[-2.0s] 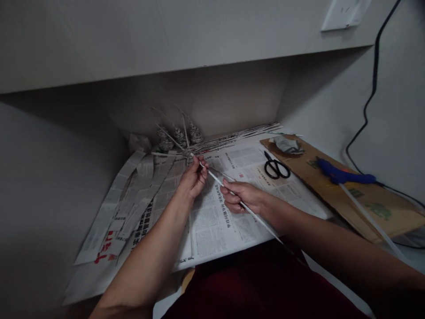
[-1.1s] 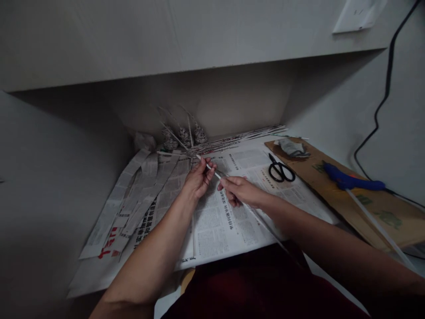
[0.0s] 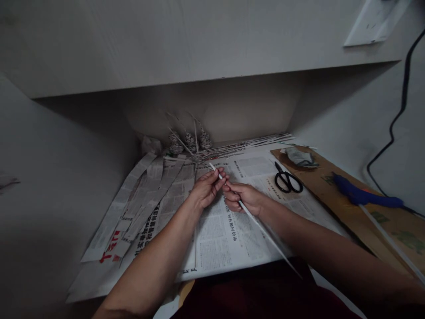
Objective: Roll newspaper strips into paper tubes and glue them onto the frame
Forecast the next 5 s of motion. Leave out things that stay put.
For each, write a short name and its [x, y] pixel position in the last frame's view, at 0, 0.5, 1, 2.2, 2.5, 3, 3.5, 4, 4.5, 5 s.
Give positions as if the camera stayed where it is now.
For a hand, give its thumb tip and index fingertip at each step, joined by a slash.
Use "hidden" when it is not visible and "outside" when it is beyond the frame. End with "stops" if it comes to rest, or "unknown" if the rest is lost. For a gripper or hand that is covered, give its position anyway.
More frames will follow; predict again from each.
rolled newspaper tube: [251, 215] [250, 211] [253, 215] [252, 215] [252, 215] [255, 220] [262, 228] [267, 234] stops
blue hot glue gun: [360, 195] [360, 195] [360, 195] [360, 195] [360, 195] [360, 195] [358, 192] [382, 175] [276, 196] [262, 193]
left hand: [217, 171]/[221, 170] [218, 173]/[221, 170] [220, 175]/[223, 171] [222, 173]/[221, 173] [224, 175]/[222, 174] [224, 177]/[222, 174] [224, 179]/[224, 177] [230, 182]/[226, 178] [240, 187]/[235, 180] [241, 188]/[236, 180]
right hand: [225, 181]/[227, 191] [225, 183]/[227, 194] [225, 185]/[228, 193] [218, 171]/[222, 168] [219, 169]/[220, 171] [228, 171]/[229, 176] [377, 203]/[367, 193] [375, 187]/[358, 183] [276, 212]/[267, 206] [262, 207]/[256, 205]

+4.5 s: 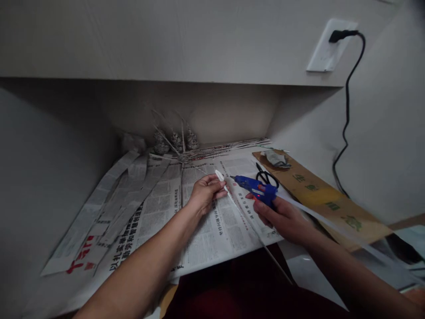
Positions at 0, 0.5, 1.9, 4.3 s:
blue hot glue gun: [258, 189] [246, 187] [251, 188] [327, 188]
right hand: [257, 203]/[250, 200] [246, 200]/[241, 199] [247, 200]/[243, 192] [270, 189]/[274, 190]

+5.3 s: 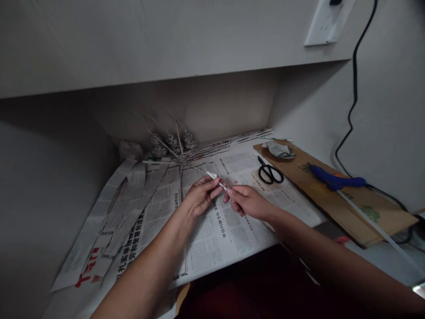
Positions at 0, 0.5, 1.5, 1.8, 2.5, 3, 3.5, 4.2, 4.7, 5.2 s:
rolled newspaper tube: [256, 217] [255, 216] [257, 226] [255, 225] [251, 223] [250, 217] [247, 217] [247, 205] [280, 197] [240, 162]
left hand: [219, 180]/[217, 179] [217, 180]/[217, 178] [213, 176]/[214, 175] [214, 177]/[213, 177] [217, 177]/[222, 178] [206, 170]/[209, 171] [194, 165]/[199, 168] [219, 181]/[219, 181] [216, 177]/[215, 183] [219, 189]/[220, 192]
right hand: [228, 189]/[227, 201] [228, 193]/[230, 202] [229, 195]/[227, 208] [229, 194]/[230, 208] [229, 192]/[225, 207] [234, 196]/[233, 209] [238, 203]/[239, 218] [249, 207]/[249, 218] [265, 172]/[266, 180] unknown

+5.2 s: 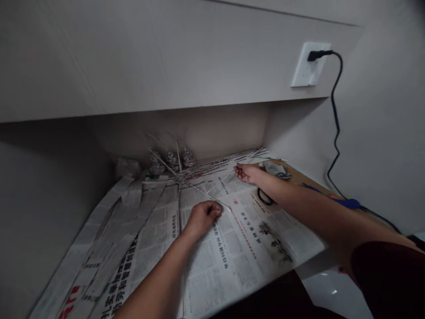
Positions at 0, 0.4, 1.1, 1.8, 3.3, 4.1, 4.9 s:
rolled newspaper tube: [240, 182] [220, 164] hidden hidden hidden hidden hidden
long newspaper strip: hidden hidden hidden hidden [216, 231] [231, 218] [227, 225]
long newspaper strip: hidden hidden hidden hidden [210, 257] [227, 224] [139, 176]
long newspaper strip: hidden hidden hidden hidden [208, 245] [225, 234] [213, 226]
left hand: [220, 211]/[221, 213] [222, 211]/[222, 214] [187, 188]/[192, 193] [157, 208]/[151, 202] [220, 203]/[217, 201] [216, 190]/[216, 190] [112, 155]/[119, 151]

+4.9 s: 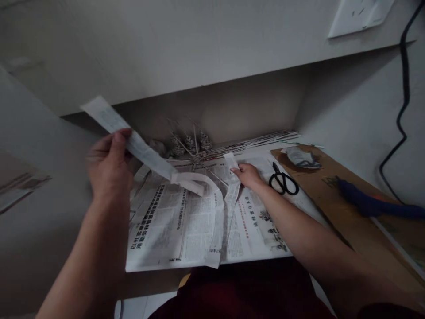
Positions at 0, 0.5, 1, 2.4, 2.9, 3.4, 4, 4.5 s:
long newspaper strip: [230, 206] [231, 207] [231, 212] [215, 222] [217, 221] [214, 223] [227, 220] [225, 220]
long newspaper strip: [145, 152] [68, 180] hidden hidden hidden hidden hidden hidden
left hand: [120, 135]/[130, 132] [77, 135]/[72, 123] unknown
right hand: [232, 169]/[238, 176] [231, 168]/[237, 176] [234, 167]/[233, 172] [237, 160]/[232, 165] [236, 160]/[231, 164] [227, 167]/[223, 172] [221, 181]/[226, 187] [278, 152]/[284, 144]

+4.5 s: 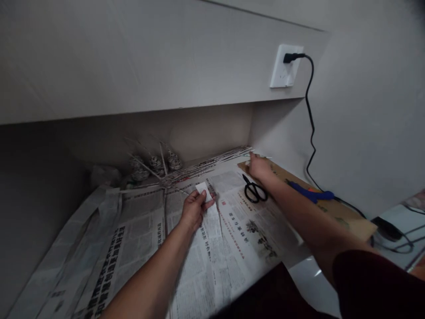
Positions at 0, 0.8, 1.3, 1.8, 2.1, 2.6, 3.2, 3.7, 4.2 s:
thin rolling rod: hidden hidden [213, 187] [213, 190] [213, 191] [212, 192] [214, 195] [215, 196] [216, 198]
left hand: [208, 191]/[208, 190] [208, 191]/[209, 190] [209, 190]/[211, 190] [211, 190]/[213, 190] [211, 190]/[213, 192] [210, 189]/[213, 191] [212, 191]/[214, 193] [212, 192]/[214, 195] [215, 194]/[216, 197]
right hand: [246, 166]/[248, 158] [263, 155]/[264, 153] [210, 183]/[212, 190] [213, 189]/[207, 190] [213, 186]/[209, 193] [213, 190]/[207, 191] [212, 190]/[208, 193] stops

